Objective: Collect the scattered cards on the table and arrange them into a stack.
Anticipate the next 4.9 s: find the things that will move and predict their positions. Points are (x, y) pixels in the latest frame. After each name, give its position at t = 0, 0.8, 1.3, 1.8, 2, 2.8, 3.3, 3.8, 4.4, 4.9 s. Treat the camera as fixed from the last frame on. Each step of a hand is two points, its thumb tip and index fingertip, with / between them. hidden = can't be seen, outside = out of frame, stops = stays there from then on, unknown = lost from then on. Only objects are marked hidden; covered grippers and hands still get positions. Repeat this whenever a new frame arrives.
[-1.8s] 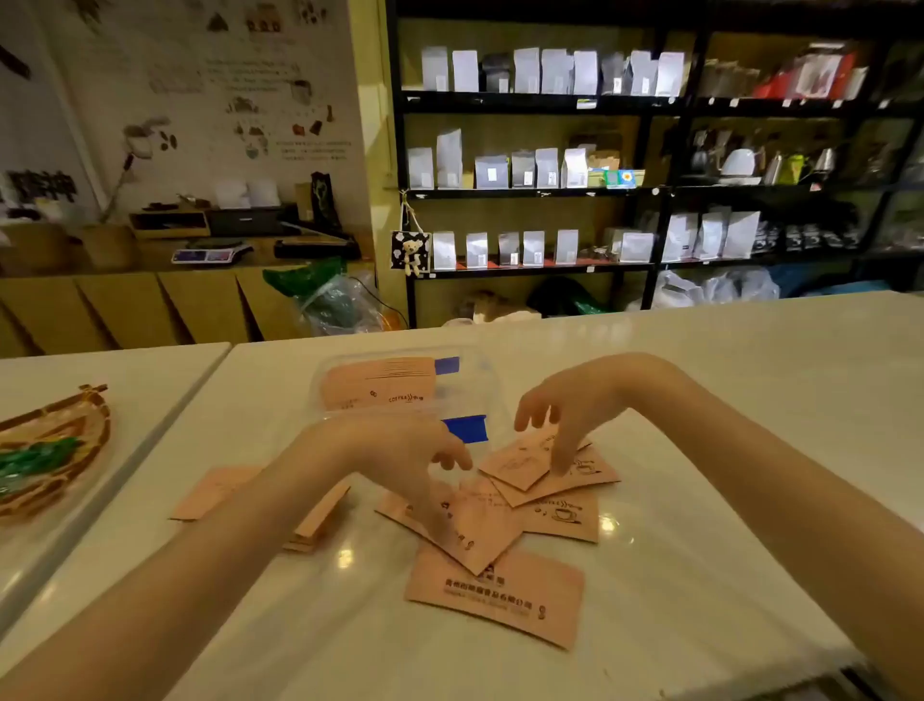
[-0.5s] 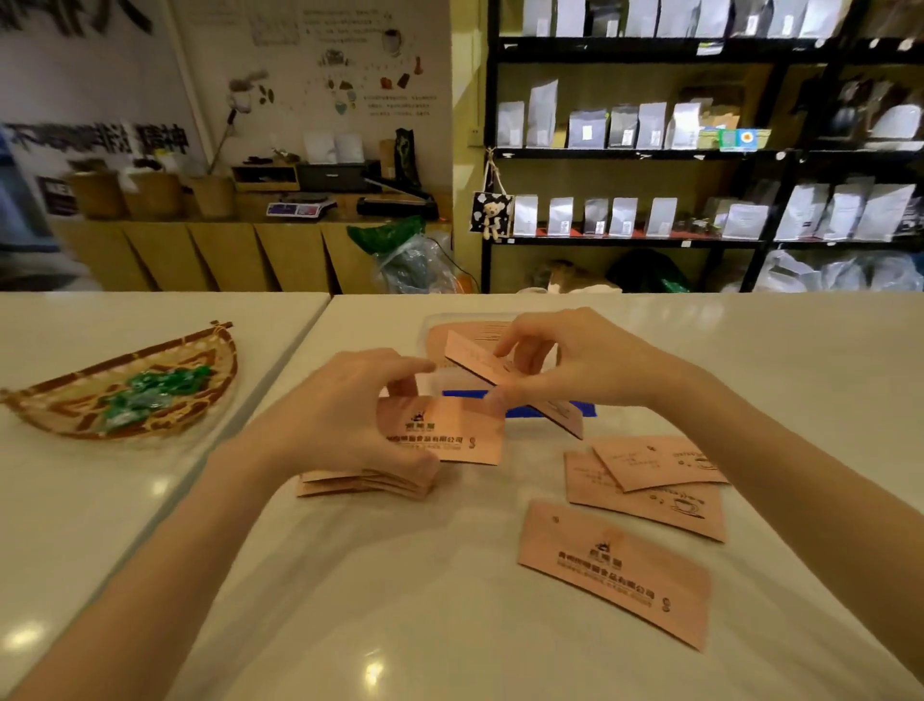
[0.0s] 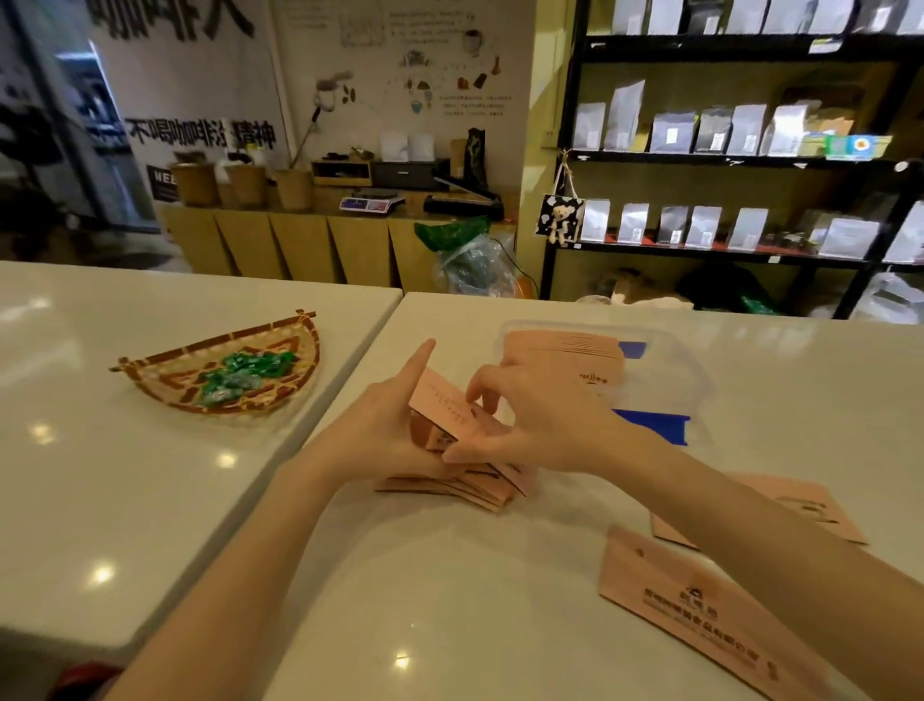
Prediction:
brown card with coffee cup drawing: (465, 426) (510, 450) (510, 450) (510, 450) (510, 450) hidden hidden hidden hidden hidden
brown card with printed logo: (707, 614) (707, 614) (707, 614) (713, 615) (703, 607) (429, 432) (406, 434) hidden hidden hidden
brown card with coffee cup drawing: (787, 499) (787, 499) (775, 507) (764, 509) (770, 498) (511, 420) (477, 434) (512, 440) stops
brown card with coffee cup drawing: (765, 523) (765, 523) (765, 523) (765, 523) (765, 523) (765, 523) (765, 523) (765, 523) (742, 534) (741, 516)
left hand: (466, 470)/(436, 331) (574, 480)/(563, 394) (734, 640)/(760, 526) (740, 662)/(760, 569) (729, 651)/(734, 569) (464, 465)/(462, 415) (459, 480)/(454, 391) (545, 444)/(548, 390) (736, 554)/(729, 477) (740, 547)/(730, 460)
right hand: (442, 448)/(456, 395) (553, 436)/(548, 395) (767, 538)/(735, 469) (765, 540)/(746, 478) (763, 528)/(752, 469) (503, 453)/(501, 386) (467, 461)/(476, 408) (544, 445)/(536, 402) (757, 562)/(741, 483) (756, 559)/(744, 484)

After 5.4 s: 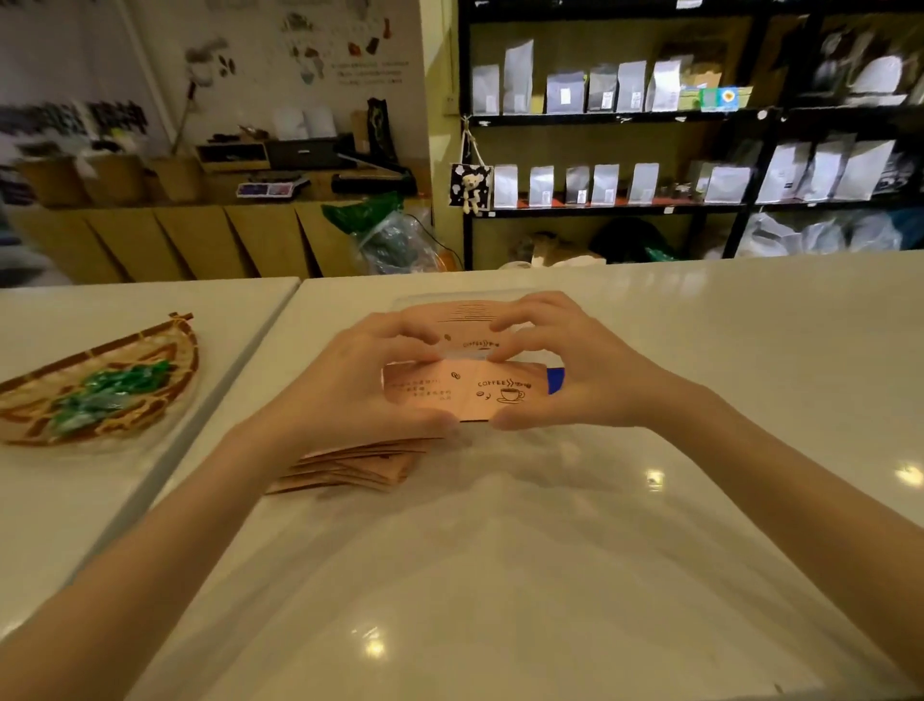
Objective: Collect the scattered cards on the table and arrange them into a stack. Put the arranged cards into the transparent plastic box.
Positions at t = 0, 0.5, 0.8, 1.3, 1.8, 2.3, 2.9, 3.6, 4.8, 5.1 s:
stack of brown paper cards: (354, 463) (354, 463) (354, 463) (344, 443) (339, 446) (347, 454) (475, 431) stops
brown card with coffee cup drawing: (465, 390) (355, 413) (360, 432) (365, 443) (364, 456) (377, 478) (480, 465) (474, 464) (480, 479) (484, 477)
left hand: (470, 422)/(464, 346) (326, 439)/(329, 376) (330, 462)/(336, 396) (320, 438)/(335, 402) (308, 466)/(326, 443) (326, 482)/(338, 422) (467, 457)/(474, 410) (429, 468)/(419, 417) (465, 469)/(450, 410) (467, 472)/(451, 398)
right hand: (485, 421)/(474, 358) (347, 433)/(345, 381) (351, 448)/(349, 404) (360, 435)/(365, 407) (354, 452)/(355, 434) (364, 464)/(365, 414) (489, 456)/(478, 394) (523, 471)/(511, 405) (512, 458)/(503, 410) (507, 469)/(505, 408)

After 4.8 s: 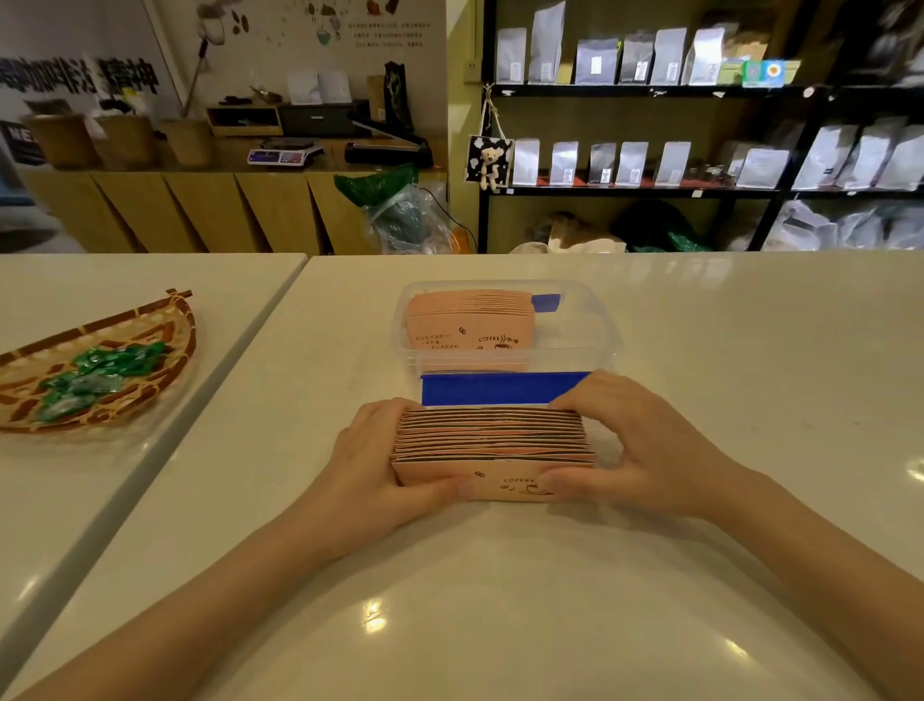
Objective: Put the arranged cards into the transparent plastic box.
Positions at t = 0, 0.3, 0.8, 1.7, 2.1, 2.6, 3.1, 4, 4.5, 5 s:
stack of brown paper cards: (492, 452) (498, 451) (499, 448) (499, 447) (500, 456) (484, 294) (474, 331) (472, 338) stops
brown card with coffee cup drawing: (491, 481) (496, 479) (497, 471) (498, 473) (500, 478) (484, 309) (474, 342) hidden hidden hidden
left hand: (480, 490)/(465, 419) (482, 493)/(468, 407) (458, 477)/(475, 427) (463, 472)/(462, 396) (464, 489)/(466, 416) (442, 308)/(440, 260) (438, 345)/(437, 314) (433, 341)/(439, 311) stops
right hand: (535, 481)/(523, 420) (528, 493)/(526, 418) (531, 473)/(528, 414) (542, 466)/(530, 406) (541, 480)/(526, 421) (520, 296)/(517, 267) (499, 333)/(499, 310) (503, 335)/(500, 311) (502, 337)/(499, 315) (523, 300)/(536, 340)

